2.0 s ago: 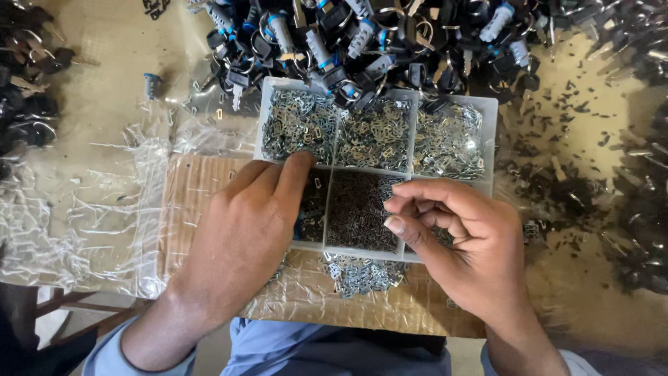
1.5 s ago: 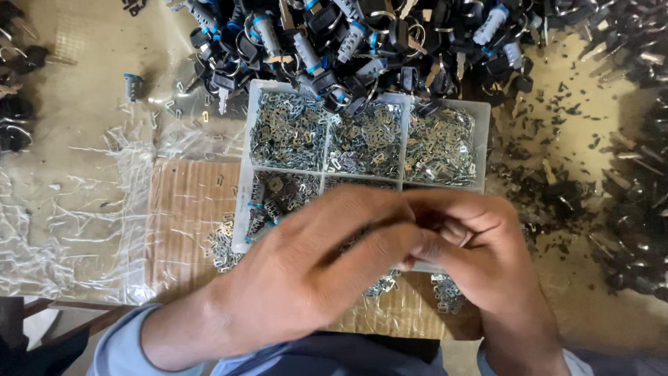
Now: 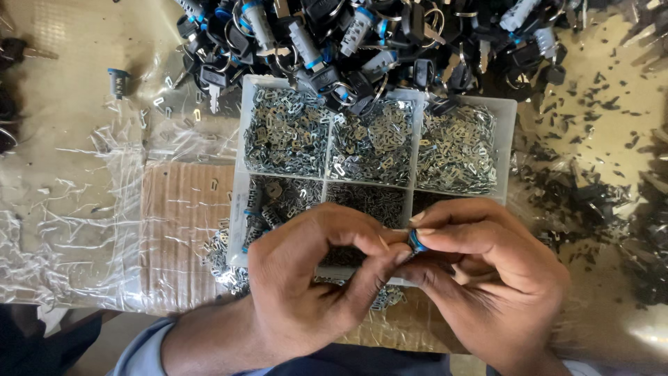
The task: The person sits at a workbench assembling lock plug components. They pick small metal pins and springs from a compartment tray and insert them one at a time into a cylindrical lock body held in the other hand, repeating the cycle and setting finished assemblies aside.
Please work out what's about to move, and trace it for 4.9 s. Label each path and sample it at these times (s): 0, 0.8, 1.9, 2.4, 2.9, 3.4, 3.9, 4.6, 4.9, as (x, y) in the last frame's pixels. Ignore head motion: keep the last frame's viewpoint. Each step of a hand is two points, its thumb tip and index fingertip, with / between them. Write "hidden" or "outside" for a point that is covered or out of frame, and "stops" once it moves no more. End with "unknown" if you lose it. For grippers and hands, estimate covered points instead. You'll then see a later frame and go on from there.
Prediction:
grey lock plug with blue ring: (413, 242) (414, 230) (414, 234) (410, 229) (415, 225) (418, 222) (416, 226) (404, 231) (413, 225)
left hand: (399, 250)/(375, 242) (396, 231)/(391, 216) (393, 246)/(388, 235) (395, 250)/(383, 233) (381, 235)/(384, 218) (378, 232)/(375, 214) (387, 243)/(388, 224) (380, 251)/(367, 238) (385, 229)/(373, 221)
right hand: (411, 258)/(425, 231) (415, 244)/(431, 214) (421, 253)/(433, 220) (416, 251)/(429, 218) (417, 242)/(432, 208) (414, 242)/(434, 211) (417, 241)/(430, 211) (409, 253)/(415, 225) (413, 236)/(422, 209)

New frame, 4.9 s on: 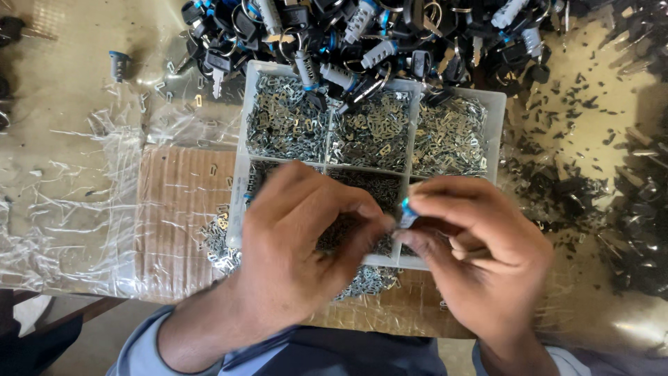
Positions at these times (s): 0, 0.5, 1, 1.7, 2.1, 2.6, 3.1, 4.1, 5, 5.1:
grey lock plug with blue ring: (407, 213) (419, 213) (403, 223) (417, 223) (417, 215) (427, 205) (389, 366) (501, 298) outside outside
left hand: (380, 215)/(370, 207) (385, 230)/(388, 218) (384, 240)/(384, 215) (394, 232)/(382, 214) (378, 226)/(367, 195) (349, 218)/(355, 202) (528, 161)/(535, 151) (398, 336)/(416, 321) (407, 336)/(416, 295) (391, 346)/(400, 315)
right hand: (407, 224)/(417, 196) (418, 229)/(434, 196) (407, 238)/(416, 211) (416, 235)/(435, 211) (418, 228)/(434, 200) (412, 220)/(437, 171) outside/(402, 356) (483, 312)/(520, 301) outside outside

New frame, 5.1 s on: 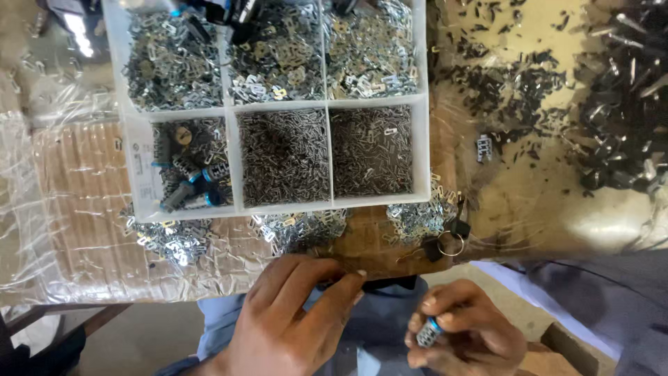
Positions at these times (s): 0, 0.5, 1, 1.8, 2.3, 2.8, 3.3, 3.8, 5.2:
grey lock plug with blue ring: (429, 332) (417, 339) (393, 323) (386, 321) (358, 316) (325, 334) (364, 324) (367, 319) (340, 355)
left hand: (368, 293)/(371, 261) (360, 297)/(368, 253) (327, 313)/(334, 298) (318, 304)/(315, 277) (307, 317)/(299, 315) (326, 368)/(320, 348) (294, 303)/(293, 287) (333, 325)/(337, 320) (340, 362)/(333, 345)
right hand: (425, 352)/(442, 318) (406, 355)/(422, 325) (385, 345)/(401, 303) (379, 343)/(390, 305) (356, 340)/(367, 298) (330, 359)/(330, 335) (356, 345)/(365, 305) (362, 342)/(371, 298) (348, 372)/(347, 339)

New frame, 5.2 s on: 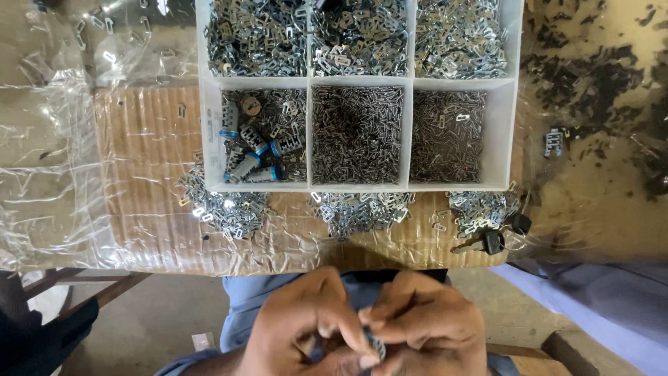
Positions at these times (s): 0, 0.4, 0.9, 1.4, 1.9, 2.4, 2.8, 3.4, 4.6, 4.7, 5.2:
grey lock plug with blue ring: (374, 343) (416, 322) (410, 309) (396, 310) (437, 318) (408, 313) (368, 349) (391, 301) (513, 288) (534, 276) (363, 282)
black-headed keys on a ring: (503, 236) (503, 236) (503, 236) (503, 236) (503, 236) (503, 236) (503, 236) (503, 236) (503, 236) (512, 233) (292, 297)
left hand: (374, 350)/(367, 332) (353, 275)/(360, 257) (404, 324)/(402, 316) (399, 319)/(402, 311) (409, 285)/(418, 253) (389, 326)/(391, 325) (365, 361)/(363, 324) (294, 282)/(290, 269) (470, 295)/(480, 268) (472, 255)/(492, 223) (336, 285)/(310, 277)
right hand: (380, 360)/(382, 327) (403, 339)/(423, 301) (402, 326)/(414, 292) (387, 335)/(403, 300) (424, 337)/(447, 301) (406, 331)/(418, 299) (380, 361)/(374, 335) (381, 321)/(393, 282) (485, 284)/(488, 272) (534, 286)/(544, 278) (371, 287)/(376, 271)

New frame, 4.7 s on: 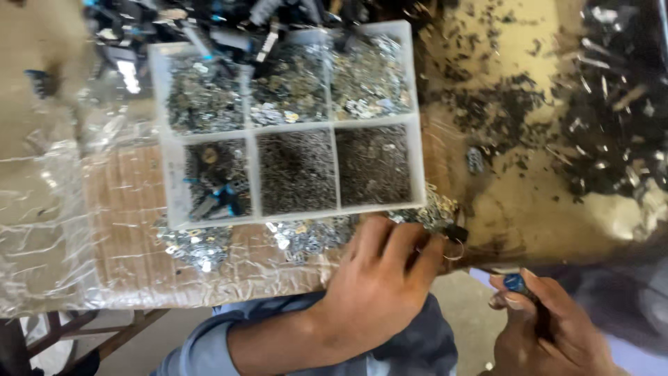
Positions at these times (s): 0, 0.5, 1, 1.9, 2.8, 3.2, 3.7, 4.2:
grey lock plug with blue ring: (514, 284) (342, 305) hidden hidden hidden hidden hidden hidden
black-headed keys on a ring: (449, 241) (264, 323) hidden hidden hidden hidden hidden hidden
grey lock plug with blue ring: hidden hidden hidden (360, 140) (345, 171) (339, 176) (345, 180) (354, 157)
left hand: (432, 267)/(441, 234) (311, 310)/(288, 304) (351, 333)/(337, 334) (305, 200)/(303, 183) (328, 182)/(322, 166) (335, 191)/(322, 178) (326, 192)/(313, 177) (324, 182)/(313, 169)
right hand: (515, 294)/(523, 285) (351, 310)/(353, 294) (398, 316)/(384, 308) (367, 153)/(363, 117) (354, 189)/(349, 148) (351, 188)/(341, 159) (354, 190)/(348, 164) (357, 176)/(362, 130)

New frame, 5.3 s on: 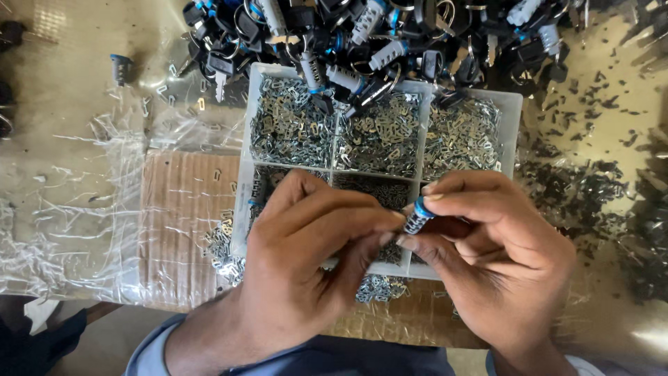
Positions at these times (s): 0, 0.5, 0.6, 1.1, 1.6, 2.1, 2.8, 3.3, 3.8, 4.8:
grey lock plug with blue ring: (417, 217) (410, 227) (408, 229) (405, 229) (408, 234) (411, 233) (427, 208) (423, 211) (407, 219) (416, 217)
left hand: (382, 233)/(386, 219) (383, 242)/(381, 226) (382, 242)/(378, 228) (384, 238)/(363, 214) (381, 246)/(370, 232) (379, 248)/(372, 232) (397, 230)/(390, 221) (380, 225)/(381, 210) (408, 240)/(388, 226) (392, 233)/(393, 214)
right hand: (419, 233)/(437, 200) (410, 243)/(424, 213) (407, 248)/(422, 215) (406, 250)/(419, 216) (403, 250)/(420, 220) (404, 248)/(422, 225) (422, 225)/(442, 188) (426, 230)/(443, 195) (413, 226)/(418, 208) (418, 223)/(431, 201)

